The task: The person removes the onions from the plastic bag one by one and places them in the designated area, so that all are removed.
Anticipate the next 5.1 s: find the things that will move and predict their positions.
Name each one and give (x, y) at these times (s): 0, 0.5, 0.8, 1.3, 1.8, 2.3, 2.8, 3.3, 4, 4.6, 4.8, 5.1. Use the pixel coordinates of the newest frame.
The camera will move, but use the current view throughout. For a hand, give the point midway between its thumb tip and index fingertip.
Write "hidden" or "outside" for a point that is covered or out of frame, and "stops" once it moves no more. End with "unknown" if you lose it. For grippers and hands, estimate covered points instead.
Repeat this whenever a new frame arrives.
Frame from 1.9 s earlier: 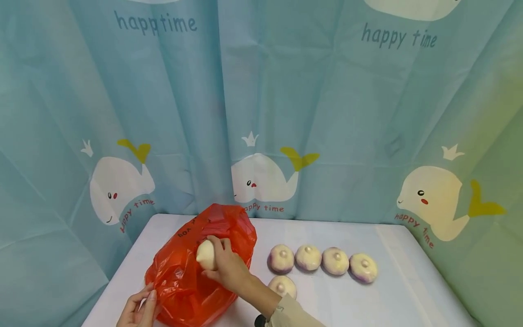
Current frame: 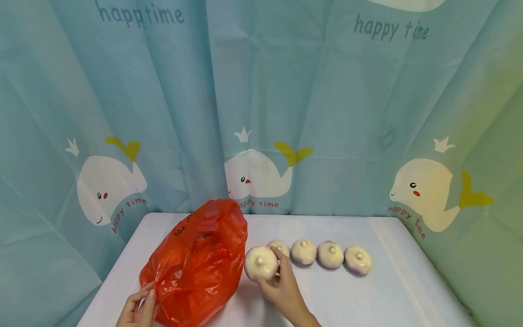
white and purple onion: (261, 264) (288, 267) (303, 271) (315, 279) (312, 286) stops
right hand: (262, 263) (292, 267) (307, 270) (318, 278) (315, 286) (316, 291) (317, 291) (317, 290) (314, 267) (250, 254) (235, 245) (208, 250)

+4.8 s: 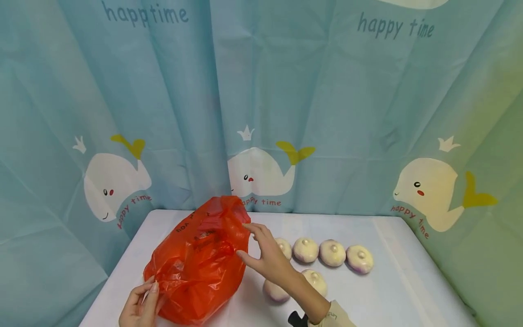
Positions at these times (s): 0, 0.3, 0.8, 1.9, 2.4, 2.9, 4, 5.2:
white and purple onion: hidden hidden hidden hidden hidden hidden (215, 247) (285, 261)
right hand: (238, 242) (211, 246) (189, 251) unknown

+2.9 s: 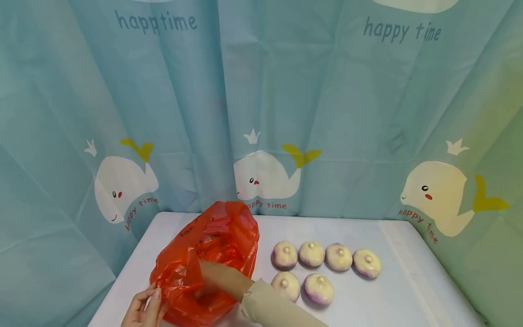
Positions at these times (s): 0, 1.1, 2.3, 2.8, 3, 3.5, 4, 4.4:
white and purple onion: hidden (222, 249) (293, 263) (316, 268) (328, 269) (347, 276) (353, 283) (352, 291)
right hand: (185, 284) (216, 253) (292, 263) (313, 271) (325, 271) (345, 280) (354, 287) (354, 295)

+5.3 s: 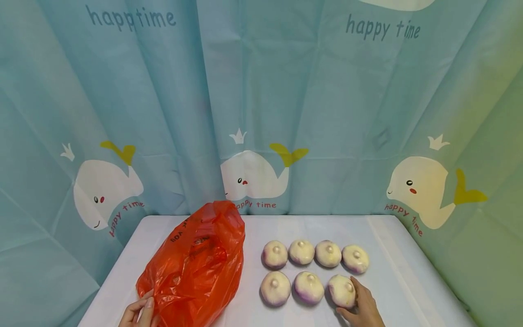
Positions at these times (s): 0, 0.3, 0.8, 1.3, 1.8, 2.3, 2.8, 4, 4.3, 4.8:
right hand: (344, 296) (344, 293) (324, 269) (266, 254) (206, 263) (192, 264) (192, 266) unknown

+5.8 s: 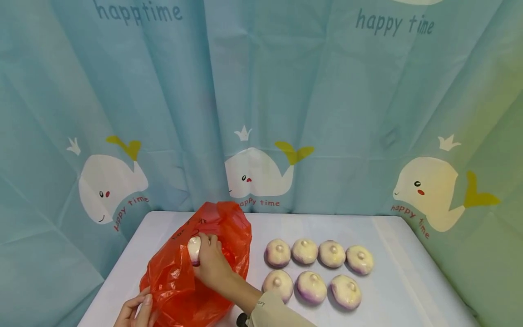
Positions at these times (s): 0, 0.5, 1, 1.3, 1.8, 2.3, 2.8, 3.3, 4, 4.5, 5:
white and purple onion: (198, 250) (206, 249) (210, 251) (222, 252) (262, 255) (286, 266) (320, 271) (360, 270) (379, 285) (373, 290) (373, 290)
left hand: (147, 293) (148, 292) (148, 293) (148, 291) (148, 291) (148, 291) (149, 290) (150, 289) (150, 287) (143, 277) (132, 263)
right hand: (193, 251) (203, 247) (210, 251) (223, 251) (262, 256) (287, 267) (323, 273) (364, 273) (383, 288) (378, 293) (378, 294)

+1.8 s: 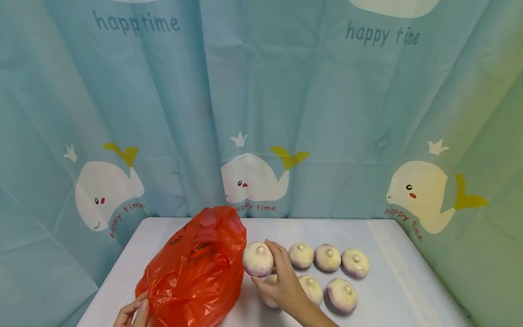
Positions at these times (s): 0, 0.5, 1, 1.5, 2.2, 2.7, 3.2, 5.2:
red plastic bag: (195, 270) (196, 270) (195, 271) (194, 272) (194, 272) (193, 270) (190, 265) (165, 253)
white and purple onion: (258, 260) (282, 270) (316, 275) (355, 272) (374, 288) (369, 292) stops
left hand: (144, 298) (143, 298) (145, 296) (146, 296) (146, 293) (139, 284) (128, 270) (206, 302)
right hand: (258, 261) (284, 270) (319, 276) (359, 276) (379, 290) (374, 296) (374, 296) (379, 291)

